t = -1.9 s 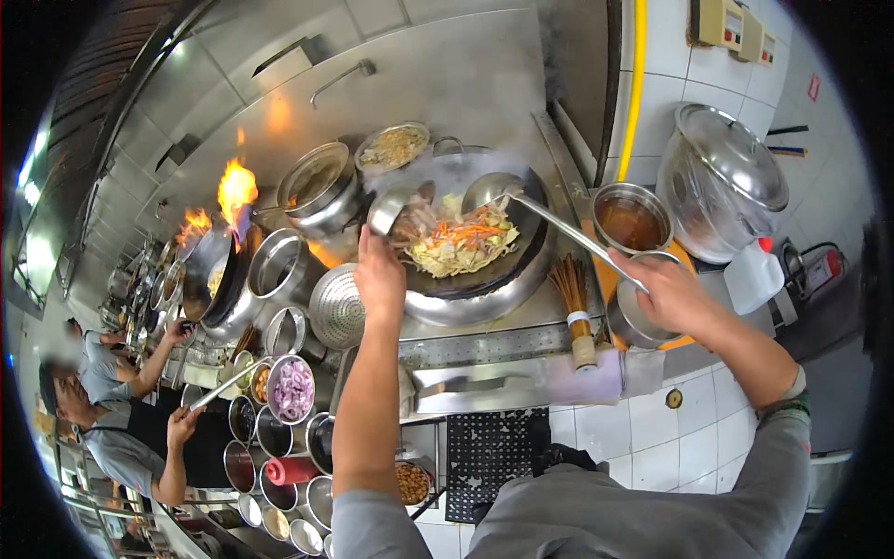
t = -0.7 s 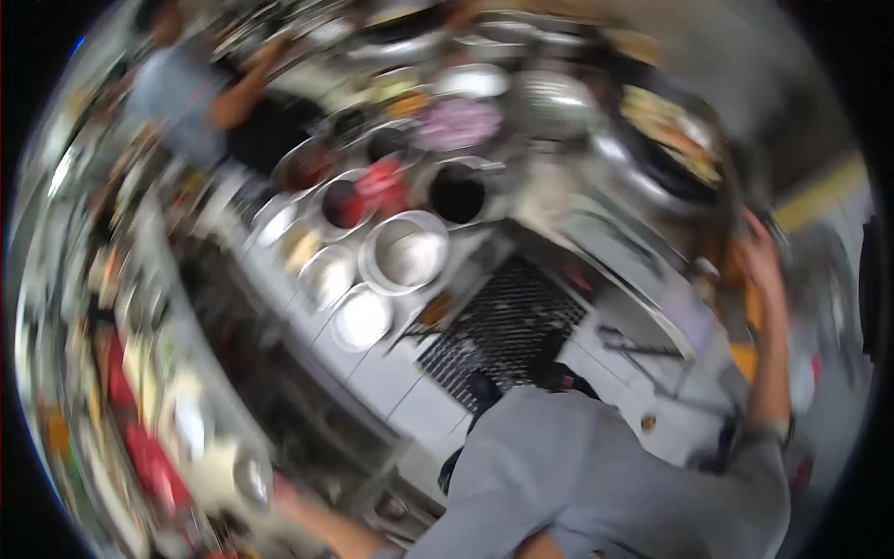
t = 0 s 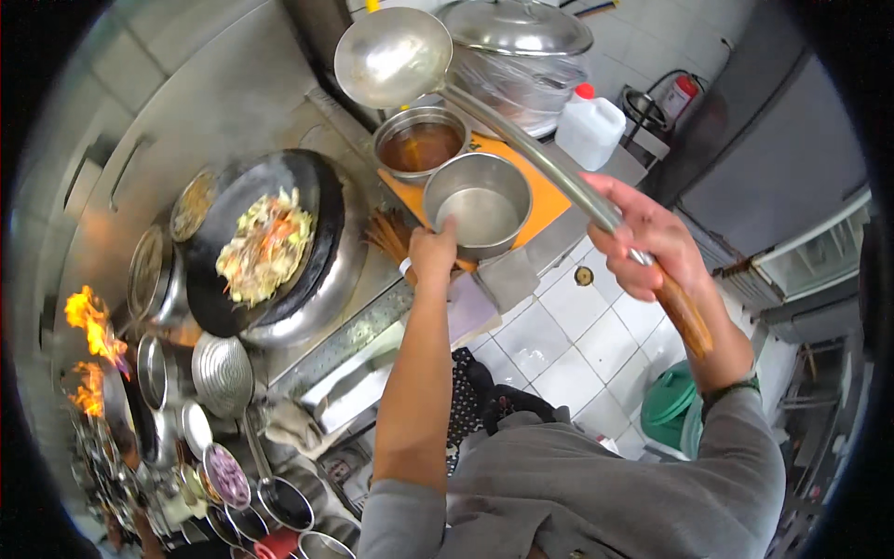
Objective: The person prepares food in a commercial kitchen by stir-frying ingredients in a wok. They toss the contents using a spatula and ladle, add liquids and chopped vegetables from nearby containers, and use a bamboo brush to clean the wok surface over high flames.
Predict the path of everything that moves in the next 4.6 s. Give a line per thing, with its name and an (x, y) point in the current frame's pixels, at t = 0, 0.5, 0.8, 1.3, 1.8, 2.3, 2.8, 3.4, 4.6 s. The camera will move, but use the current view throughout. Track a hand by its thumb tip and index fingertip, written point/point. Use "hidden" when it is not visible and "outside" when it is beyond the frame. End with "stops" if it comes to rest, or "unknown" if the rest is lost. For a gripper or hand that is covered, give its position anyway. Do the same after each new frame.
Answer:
long steel ladle with wooden handle: (524, 144) (535, 114) (475, 93) (343, 191) (236, 281) (238, 267) (254, 254) (263, 241) (253, 286)
steel broth pot: (478, 204) (480, 203) (455, 185) (214, 224) (180, 249) (188, 239) (186, 231) (177, 247) (186, 249)
left hand: (446, 223)/(433, 231) (437, 228)/(440, 229) (404, 206)/(411, 210) (173, 244)/(181, 249) (153, 253)/(152, 263) (160, 245)/(160, 253) (158, 239)/(158, 246) (148, 274)/(150, 279) (163, 257)/(163, 258)
right hand: (620, 236)/(576, 183) (631, 222)/(597, 167) (598, 202)/(558, 144) (407, 235)/(388, 192) (253, 291)/(253, 286) (252, 273)/(257, 274) (269, 260)/(271, 257) (279, 246)/(280, 248) (266, 292)/(269, 291)

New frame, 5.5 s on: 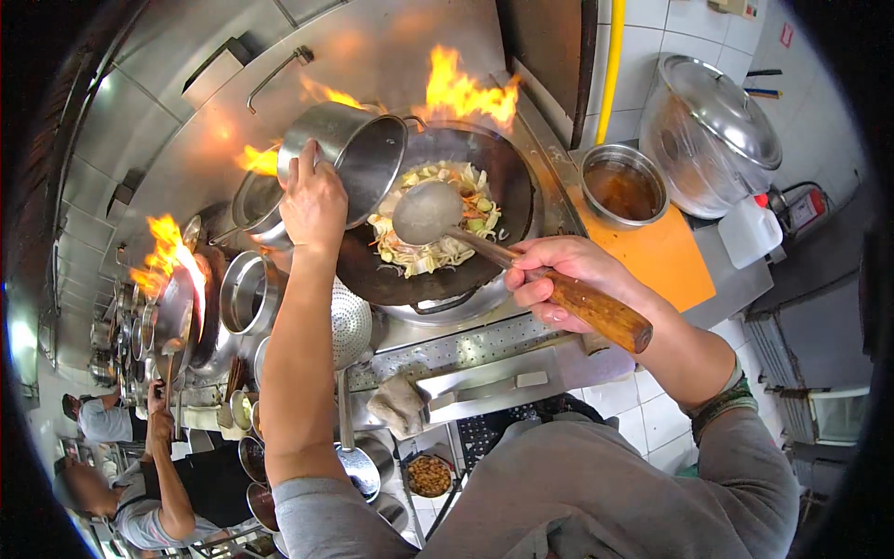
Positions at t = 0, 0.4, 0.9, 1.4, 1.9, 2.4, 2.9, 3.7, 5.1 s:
long steel ladle with wooden handle: (500, 253) (501, 250) (510, 235) (596, 129) (658, 189) (561, 164) (480, 214) (543, 166) (320, 474)
steel broth pot: (344, 162) (313, 129) (273, 252) (559, 295) (650, 295) (660, 285) (665, 260) stops
left hand: (326, 172)/(325, 174) (287, 153)/(287, 157) (240, 298)/(246, 295) (471, 292)/(471, 300) (645, 267)/(636, 275) (636, 286)/(612, 281) (607, 274)/(609, 269) (498, 270)/(490, 273) outside/(390, 558)
right hand: (524, 259)/(523, 277) (527, 253)/(525, 268) (540, 279)/(522, 238) (627, 172)/(592, 138) (687, 239)/(646, 188) (601, 209)/(570, 170) (508, 250)/(486, 227) (565, 179)/(542, 168) (375, 498)/(351, 462)

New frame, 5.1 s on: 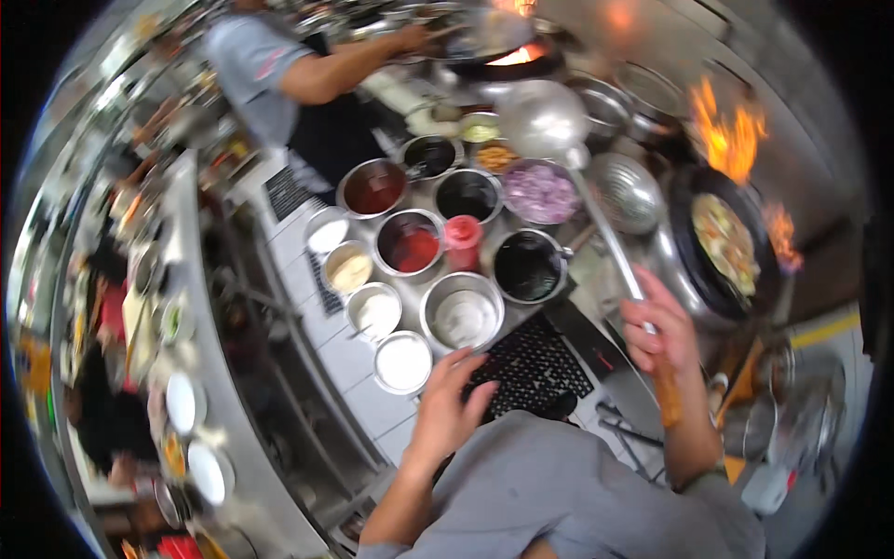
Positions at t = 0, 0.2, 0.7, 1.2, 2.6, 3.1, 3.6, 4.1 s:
long steel ladle with wooden handle: (608, 238) (582, 232) (514, 250) (513, 249) (765, 299) (792, 283) (592, 223) (528, 246)
left hand: (497, 385)/(488, 357) (464, 387)/(457, 361) (465, 389)/(461, 366) (455, 383)/(451, 362) (728, 316)/(735, 294) (726, 310)/(724, 300) (623, 352)/(628, 310) (469, 327)/(459, 297)
right hand: (644, 305)/(634, 265) (606, 305)/(602, 266) (523, 314)/(530, 279) (525, 311)/(530, 281) (754, 342)/(766, 318) (781, 339)/(785, 316) (632, 305)/(620, 267) (552, 304)/(551, 272)

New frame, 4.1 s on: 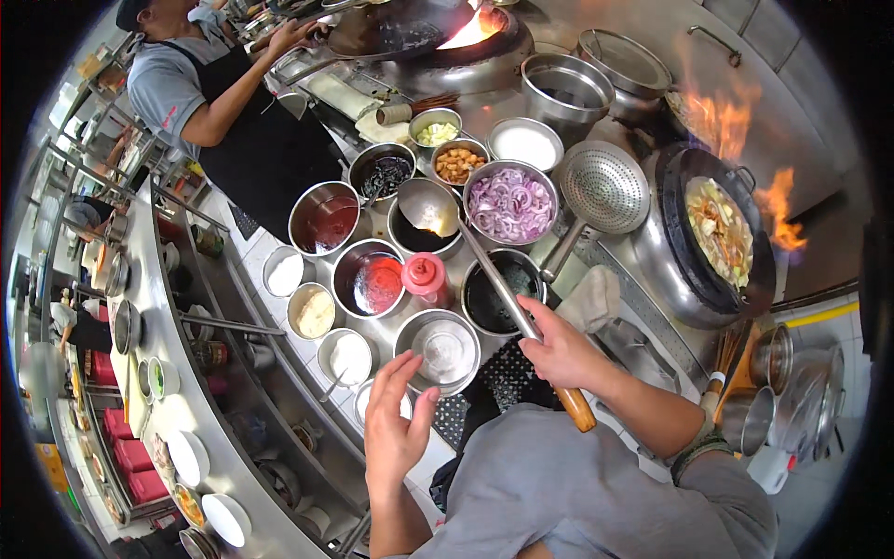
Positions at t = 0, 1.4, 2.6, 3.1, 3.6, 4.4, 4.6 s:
long steel ladle with wooden handle: (494, 277) (760, 282) (661, 203) (471, 189) (445, 185) (756, 297) (759, 318)
long metal sauce spoon: (370, 198) (362, 194) (374, 199) (353, 190) (341, 152) (342, 201) (342, 201)
left hand: (436, 392)/(420, 361) (350, 194)/(354, 212) (365, 204)/(371, 212) (335, 217)/(344, 219) (320, 191)/(319, 190) (394, 218)/(367, 179) (435, 329)/(407, 289)
right hand: (527, 341)/(524, 300) (750, 324)/(756, 301) (701, 297)/(693, 253) (497, 233)/(489, 205) (471, 220)/(460, 201) (751, 337)/(756, 310) (752, 366)/(756, 339)

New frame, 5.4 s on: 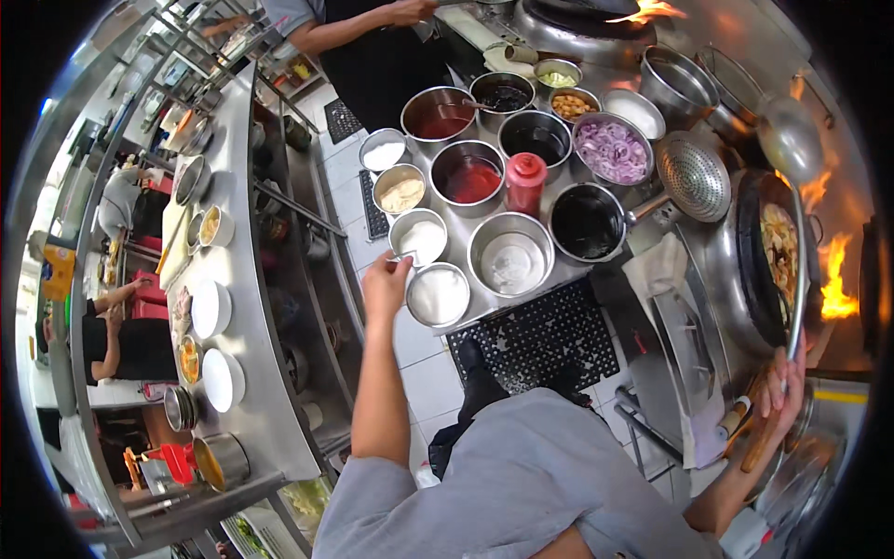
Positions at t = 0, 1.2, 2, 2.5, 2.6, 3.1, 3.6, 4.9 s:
long steel ladle with wooden handle: (802, 259) (508, 188) (489, 194) (464, 213) (467, 210) (476, 219) (480, 245) (503, 296)
small metal seasoning spoon: (404, 256) (383, 146) (389, 160) (379, 179) (394, 185) (399, 192) (379, 185) (388, 190)
left hand: (404, 263)/(387, 254) (372, 145)/(376, 143) (360, 162)/(371, 164) (369, 178)/(374, 177) (384, 185)/(388, 183) (385, 190)/(392, 192) (351, 183)/(362, 183) (373, 194)/(380, 197)
right hand: (791, 360)/(798, 326) (512, 297)/(542, 251) (497, 293)/(520, 247) (480, 297)/(493, 258) (482, 301)/(497, 259) (489, 314)/(506, 273) (500, 336)/(513, 291) (525, 412)/(543, 361)

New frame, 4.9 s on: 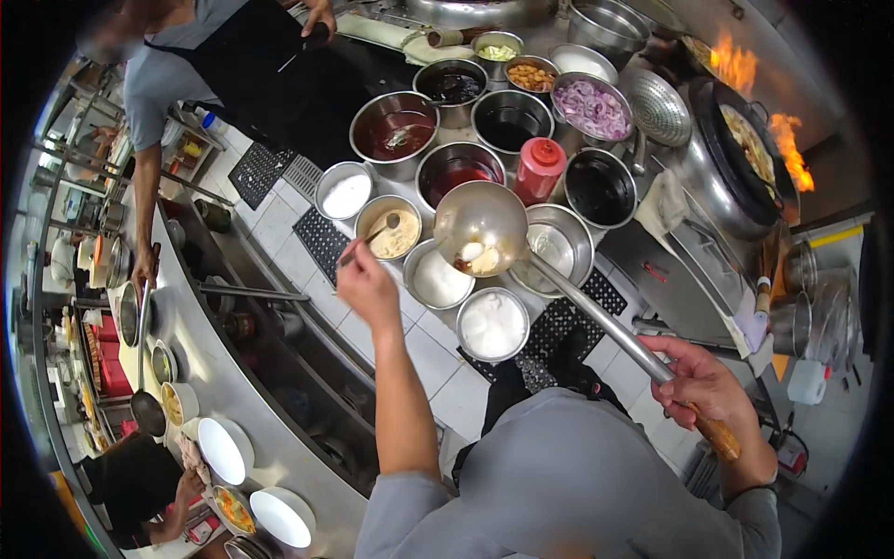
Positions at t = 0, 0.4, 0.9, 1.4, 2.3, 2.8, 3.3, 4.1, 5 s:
long steel ladle with wooden handle: (580, 299) (576, 280) (583, 299) (641, 313) (743, 249) (785, 209) (783, 208) (812, 223) (798, 216)
red squeeze bottle: (539, 170) (539, 170) (539, 170) (539, 170) (539, 170) (532, 171) (592, 129) (757, 127) (761, 122)
small metal seasoning spoon: (373, 235) (381, 225) (368, 278) (479, 314) (435, 298) hidden hidden hidden hidden
left hand: (360, 246)/(365, 246) (364, 230)/(369, 229) (356, 291)/(361, 286) (470, 316)/(470, 313) (437, 312)/(413, 297) (513, 182)/(452, 162) (544, 135)/(494, 110) (758, 152)/(752, 126) (759, 146)/(755, 121)
right hand: (662, 395)/(645, 341) (656, 381)/(639, 326) (656, 373)/(631, 321) (704, 383)/(682, 338) (776, 343)/(758, 300) (782, 234)/(780, 217) (783, 235)/(778, 221) (815, 265)/(808, 245) (794, 258)/(796, 239)

